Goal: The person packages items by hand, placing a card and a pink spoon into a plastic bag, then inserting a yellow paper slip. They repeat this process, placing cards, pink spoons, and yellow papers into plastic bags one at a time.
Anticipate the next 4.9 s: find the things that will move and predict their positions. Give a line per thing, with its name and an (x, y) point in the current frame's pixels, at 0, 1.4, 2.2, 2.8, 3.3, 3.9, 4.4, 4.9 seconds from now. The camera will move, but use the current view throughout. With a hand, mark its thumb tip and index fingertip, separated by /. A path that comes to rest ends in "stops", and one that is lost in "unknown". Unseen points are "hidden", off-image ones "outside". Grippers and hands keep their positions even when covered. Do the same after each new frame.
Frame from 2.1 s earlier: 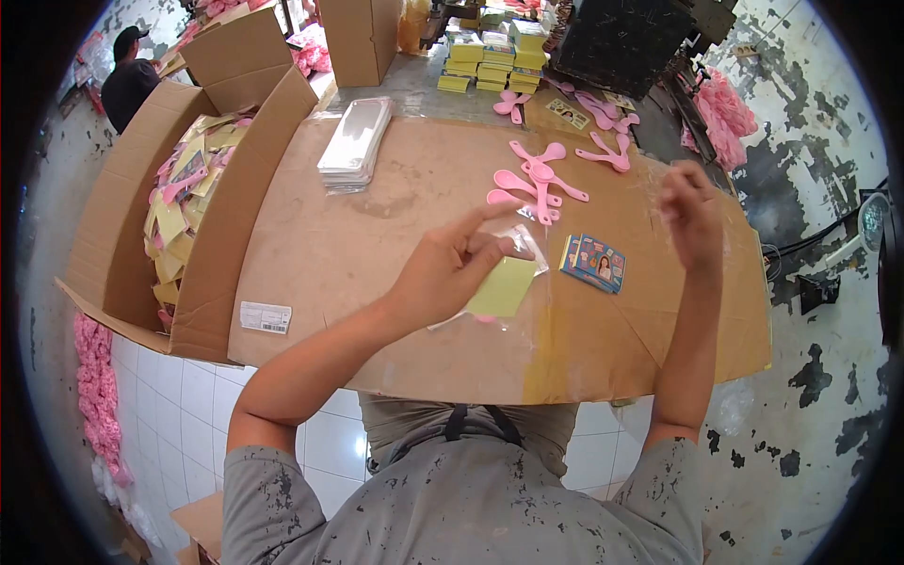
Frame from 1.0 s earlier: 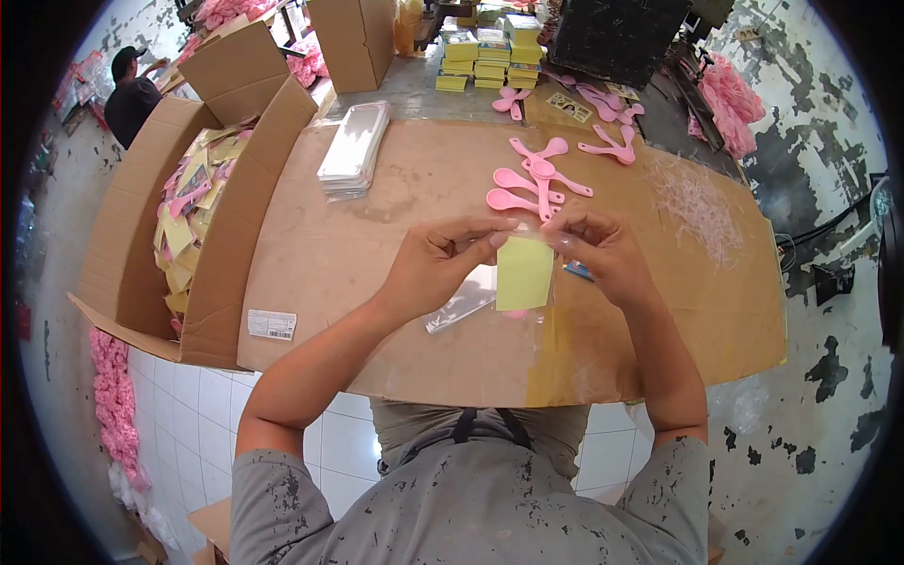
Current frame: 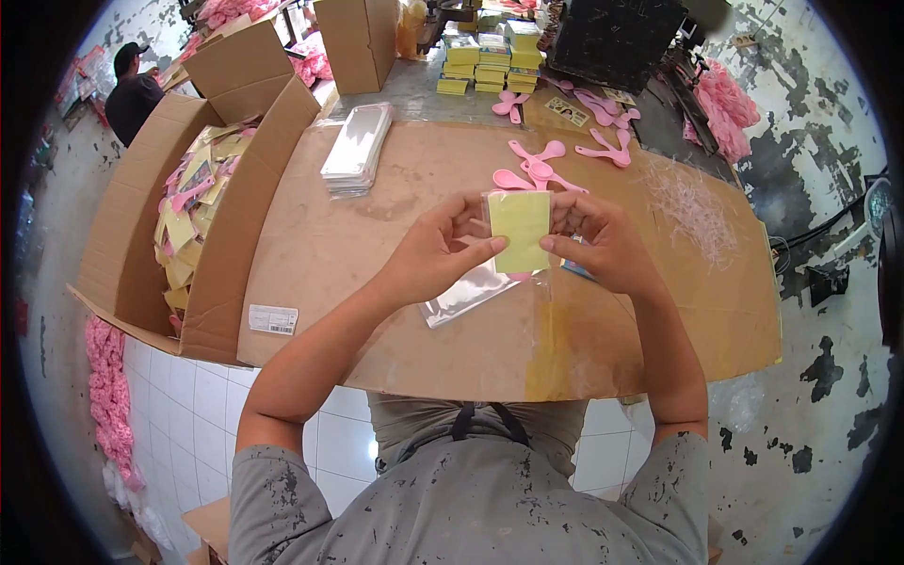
clear plastic bag: hidden (470, 256) (484, 269) (479, 272) (469, 271) (478, 276) (476, 289) (502, 258)
blue picture card with yellow back: (576, 268) (532, 271) (525, 238) (485, 249) (465, 260) (475, 264) (465, 283) (482, 257)
pink plastic spoon: (540, 185) (540, 185) (540, 185) (540, 185) (542, 187) (532, 209) (476, 292) (497, 275)
left hand: (504, 234)/(507, 201) (471, 216)/(472, 216) (500, 245)/(499, 210) (496, 242)/(499, 213) (489, 230)/(494, 213) (498, 233)/(508, 213) (499, 234)/(513, 221) (493, 268)/(512, 216)
right hand: (546, 245)/(535, 210) (534, 271)/(534, 257) (538, 235)/(526, 207) (523, 246)/(517, 231) (552, 212)/(538, 198) (542, 189)/(552, 143) (537, 205)/(521, 202) (541, 228)/(536, 218)

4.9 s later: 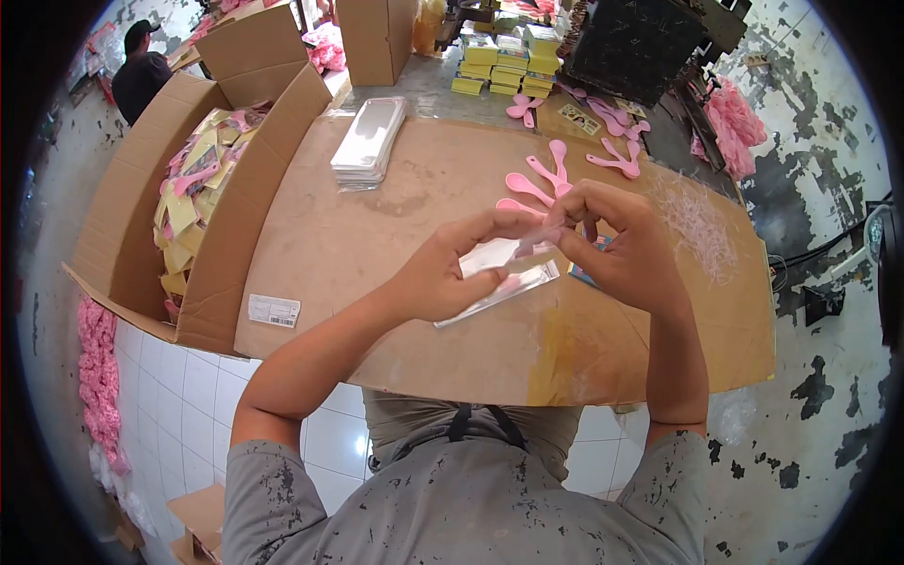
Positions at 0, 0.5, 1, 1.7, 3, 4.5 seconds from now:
clear plastic bag: (520, 263) (511, 288) (511, 285) (520, 272) (528, 277) hidden
blue picture card with yellow back: (520, 264) (510, 297) (508, 293) (520, 275) (528, 277) hidden
pink plastic spoon: (514, 280) (499, 331) (497, 325) (516, 307) (524, 315) hidden
left hand: (509, 272)/(531, 222) (514, 254)/(526, 215) (513, 254)/(526, 221) (511, 236)/(524, 217) (510, 246)/(523, 236) (501, 245)/(495, 230)
right hand: (561, 236)/(557, 226) (544, 219)/(548, 204) (614, 193)/(613, 195) (551, 263)/(539, 233) (563, 253)/(551, 237) (591, 276)/(584, 259)

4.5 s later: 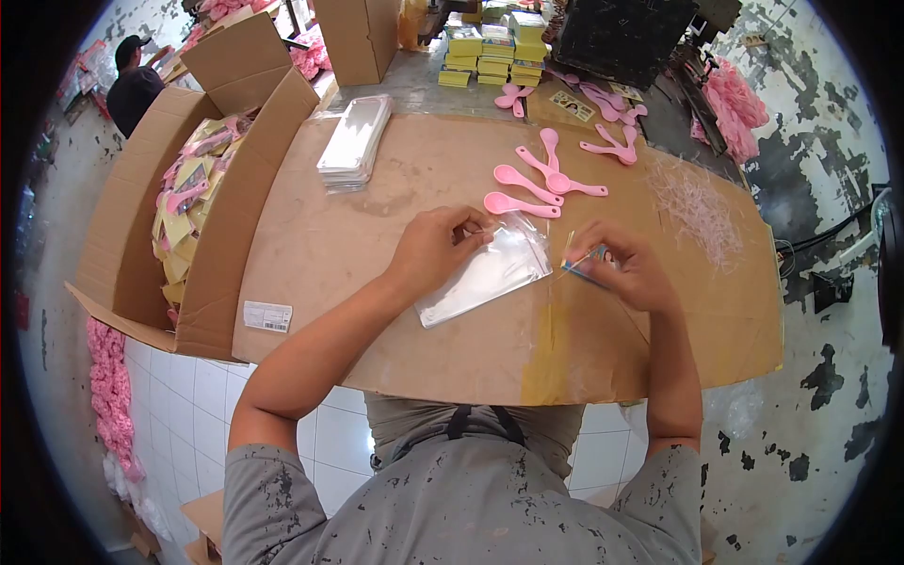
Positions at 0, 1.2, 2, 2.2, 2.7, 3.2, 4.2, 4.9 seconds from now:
clear plastic bag: (483, 268) (477, 268) (482, 281) (479, 280) (477, 273) (482, 291) (497, 289) (496, 291)
blue picture card with yellow back: (593, 263) (555, 195) (483, 281) (481, 275) (479, 267) (491, 287) (495, 299) (493, 300)
pink plastic spoon: (575, 186) (575, 186) (575, 186) (571, 186) (560, 216) (505, 270) hidden (483, 331)
left hand: (488, 242)/(482, 226) (493, 238)/(493, 202) (497, 254)/(505, 224) (497, 247)/(508, 225) (496, 238)/(505, 217) (504, 258)/(518, 243) (504, 268)/(517, 225) (500, 263)/(504, 226)
right hand: (582, 271)/(574, 253) (569, 197)/(565, 170) (542, 231)/(534, 222) (581, 191)/(578, 180) (581, 214)/(578, 200) (530, 247)/(515, 186) (535, 219)/(535, 196) (641, 198)/(636, 199)

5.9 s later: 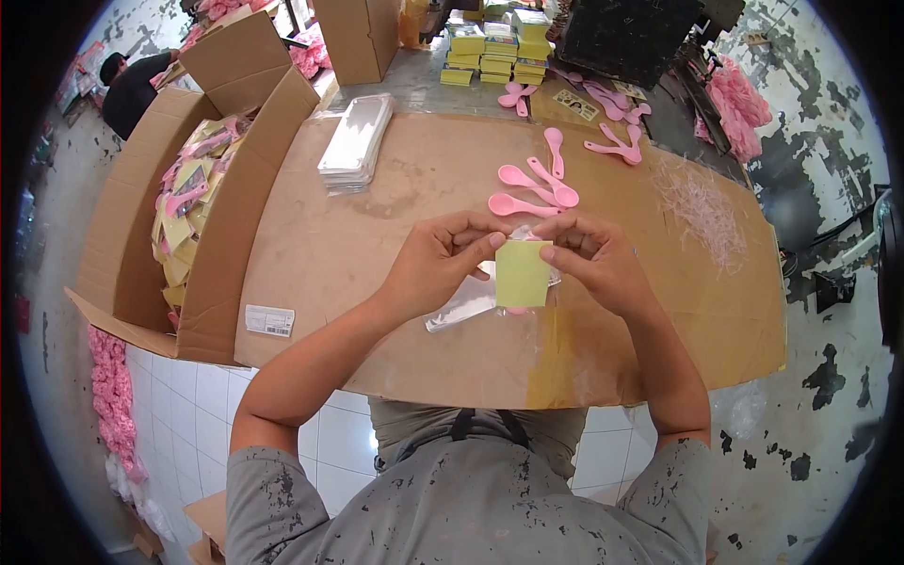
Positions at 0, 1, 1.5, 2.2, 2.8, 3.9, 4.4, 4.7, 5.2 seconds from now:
clear plastic bag: (521, 271) (524, 279) (521, 252) hidden hidden hidden hidden hidden hidden
blue picture card with yellow back: (521, 273) (524, 279) (521, 250) hidden hidden hidden hidden hidden hidden
clear plastic bag: hidden hidden hidden (488, 276) (473, 265) (488, 287) (477, 279) (476, 268) (480, 295)
blue picture card with yellow back: hidden hidden hidden (612, 261) (553, 266) (524, 254) (484, 269) (482, 258) (478, 301)
pink plastic spoon: (520, 206) (520, 206) (520, 206) (520, 206) (520, 206) (520, 206) (517, 209) (555, 206) (511, 263)
left hand: (500, 239)/(507, 232) (497, 255)/(504, 245) (502, 259)/(506, 238) (491, 252)/(489, 229) (484, 231)/(482, 216) (514, 268)/(514, 215) (497, 246)/(501, 223) (494, 237)/(498, 214) (507, 255)/(520, 240)
right hand: (545, 253)/(535, 236) (553, 254)/(542, 234) (552, 251)/(542, 221) (617, 252)/(623, 240) (555, 255)/(554, 238) (558, 246)/(551, 223) (540, 206)/(532, 184) (575, 212)/(564, 199) (537, 249)/(512, 211)

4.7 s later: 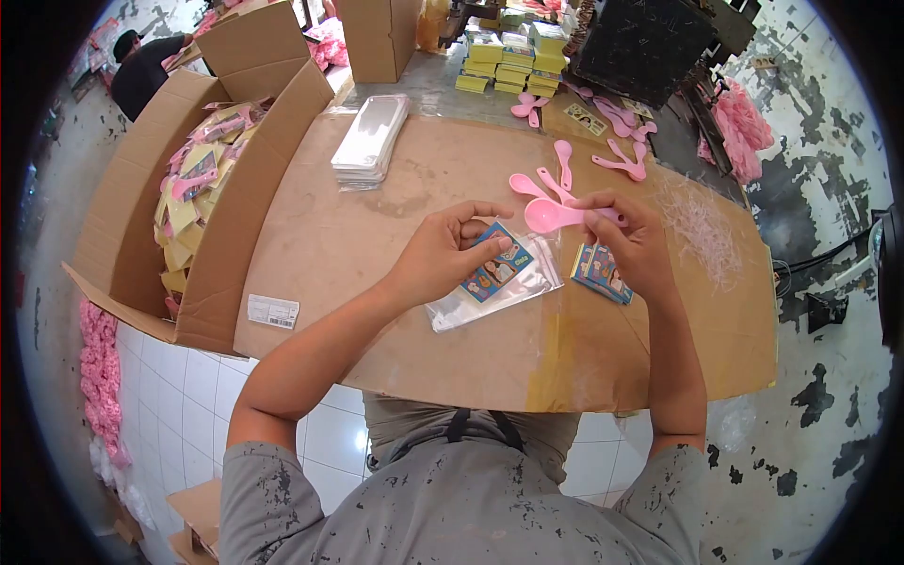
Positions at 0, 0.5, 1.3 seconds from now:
clear plastic bag: (487, 271) (490, 297) (548, 266)
blue picture card with yellow back: (494, 261) (488, 303) (551, 280)
pink plastic spoon: (568, 216) (523, 268) (549, 268)
left hand: (507, 242)/(511, 220) (519, 260)/(531, 247) (519, 289)/(541, 246)
right hand: (586, 222)/(575, 210) (549, 255)/(528, 218) (570, 241)/(572, 229)

